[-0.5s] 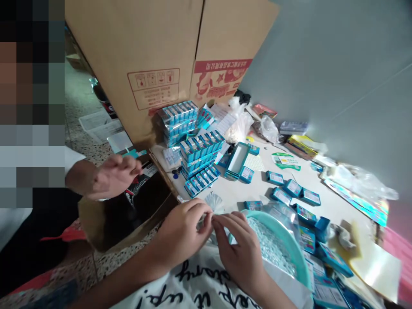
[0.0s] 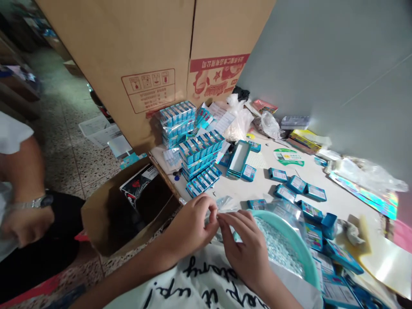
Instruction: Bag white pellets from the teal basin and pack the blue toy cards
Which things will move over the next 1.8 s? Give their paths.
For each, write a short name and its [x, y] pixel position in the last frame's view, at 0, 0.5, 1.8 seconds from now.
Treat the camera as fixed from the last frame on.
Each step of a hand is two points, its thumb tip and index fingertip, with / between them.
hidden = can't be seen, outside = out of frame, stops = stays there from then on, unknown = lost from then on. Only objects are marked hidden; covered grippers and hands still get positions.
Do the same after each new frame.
small clear plastic bag: [218, 215] [220, 199] [223, 206]
left hand: [211, 214]/[216, 214] [216, 191]/[219, 191] [218, 204]/[222, 205]
right hand: [222, 220]/[213, 218] [226, 208]/[220, 205] [227, 211]/[221, 210]

